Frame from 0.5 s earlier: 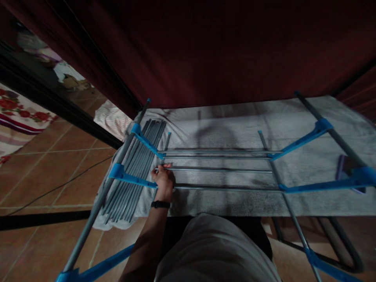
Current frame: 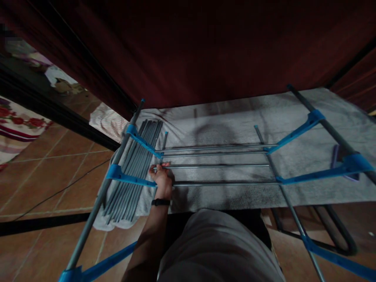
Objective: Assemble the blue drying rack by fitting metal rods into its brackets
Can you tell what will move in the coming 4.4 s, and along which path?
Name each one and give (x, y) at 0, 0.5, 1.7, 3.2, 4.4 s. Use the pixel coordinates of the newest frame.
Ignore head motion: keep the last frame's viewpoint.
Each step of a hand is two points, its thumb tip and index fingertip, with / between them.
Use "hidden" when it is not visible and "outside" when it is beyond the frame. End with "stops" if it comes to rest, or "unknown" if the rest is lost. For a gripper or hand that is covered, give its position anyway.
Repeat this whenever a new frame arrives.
grey metal rod: (211, 165) (204, 160) (207, 155) (205, 162) (209, 164)
left hand: (158, 164)/(154, 165) (158, 165)/(154, 165) (152, 156)/(149, 155) (195, 163)/(192, 162) (192, 163)/(190, 166)

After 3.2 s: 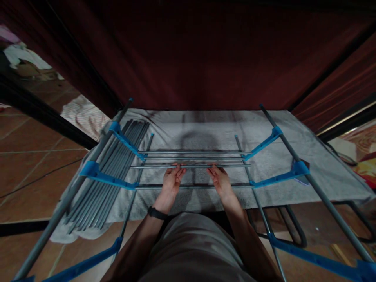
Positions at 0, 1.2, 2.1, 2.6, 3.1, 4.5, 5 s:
grey metal rod: (190, 166) (194, 168) (194, 166) (193, 166) (190, 162) (214, 151) (209, 164)
left hand: (180, 166)/(177, 166) (178, 167)/(175, 170) (147, 161)/(145, 162) (173, 162)/(170, 161) (190, 160)/(186, 156) (200, 159)/(208, 145) (199, 170)/(205, 161)
right hand: (214, 166)/(215, 166) (214, 169)/(216, 167) (224, 168)/(224, 168) (225, 168)/(226, 168) (227, 167)/(226, 167) (211, 172)/(210, 170) (212, 172)/(213, 170)

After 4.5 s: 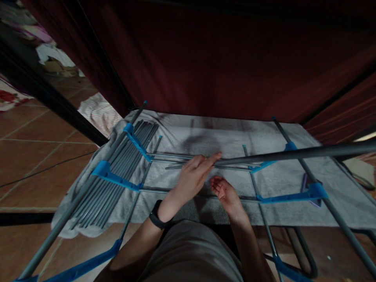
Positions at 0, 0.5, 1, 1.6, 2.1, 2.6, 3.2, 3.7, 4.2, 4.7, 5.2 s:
grey metal rod: (226, 162) (216, 173) (202, 176) (210, 176) (210, 177) (210, 177) (207, 176) (207, 176) (209, 177) stops
left hand: (211, 169)/(220, 156) (205, 178)/(212, 170) (200, 182)/(207, 176) (182, 178)/(186, 174) (181, 179)/(181, 178) stops
right hand: (218, 181)/(216, 179) (219, 181)/(219, 179) (220, 180)/(220, 178) (230, 177)/(230, 182) (226, 179)/(228, 179) (227, 179)/(228, 181) (228, 177)/(229, 180) (230, 176)/(229, 178) (228, 178)/(229, 181) stops

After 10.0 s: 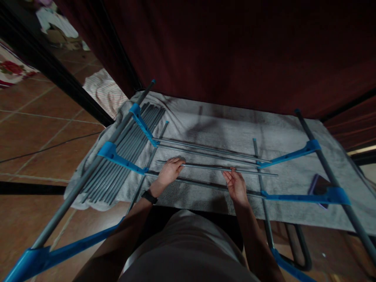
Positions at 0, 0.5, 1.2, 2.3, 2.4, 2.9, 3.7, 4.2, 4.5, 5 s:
right hand: (232, 170)/(234, 173) (232, 170)/(234, 173) (236, 170)/(237, 174) (261, 176)/(260, 174) (261, 175)/(260, 174) (258, 174)/(257, 175) (260, 173)/(257, 175) (259, 173)/(257, 175) (257, 174)/(256, 177) (255, 175)/(254, 175)

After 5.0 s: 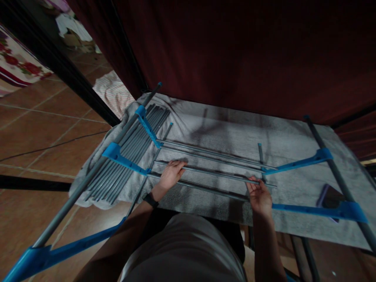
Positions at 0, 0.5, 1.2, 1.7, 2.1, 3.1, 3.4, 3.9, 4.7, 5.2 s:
grey metal rod: (214, 173) (214, 173) (214, 173) (214, 172) (215, 172) (213, 171) (213, 171) (213, 172) (209, 170) (206, 170)
right hand: (260, 181)/(259, 182) (258, 181)/(260, 184) (259, 179)/(259, 183) (255, 181)/(259, 183) (255, 181)/(259, 184) (254, 182)/(256, 182) (253, 181)/(255, 181) stops

